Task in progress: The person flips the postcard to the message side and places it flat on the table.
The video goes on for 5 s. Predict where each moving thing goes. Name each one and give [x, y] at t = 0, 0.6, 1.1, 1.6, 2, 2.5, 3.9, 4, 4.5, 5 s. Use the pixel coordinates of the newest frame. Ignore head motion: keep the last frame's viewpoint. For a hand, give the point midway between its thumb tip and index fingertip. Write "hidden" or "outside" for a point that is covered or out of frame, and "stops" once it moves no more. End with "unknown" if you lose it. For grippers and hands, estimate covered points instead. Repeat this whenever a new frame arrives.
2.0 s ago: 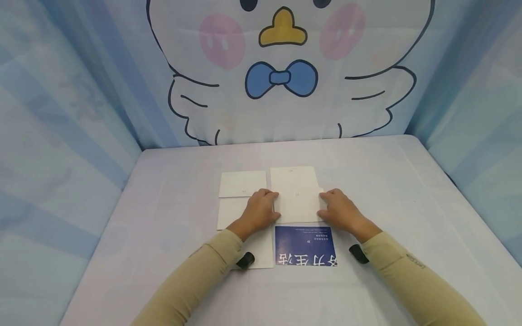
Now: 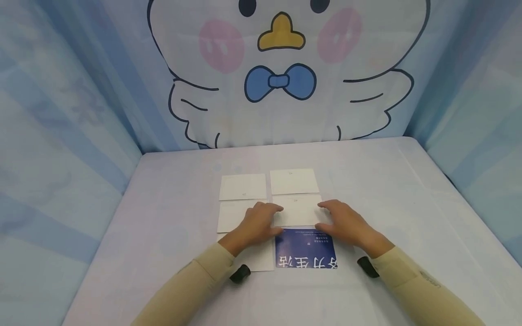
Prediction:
blue postcard with white back: [305, 248] [305, 248] [306, 248] [305, 253] [306, 249] [308, 233] [304, 242] stops
left hand: [285, 219] [285, 247] [285, 251] [286, 257] [285, 254] [280, 233] [281, 238] stops
right hand: [318, 214] [321, 239] [321, 251] [324, 258] [327, 254] [332, 233] [327, 235] stops

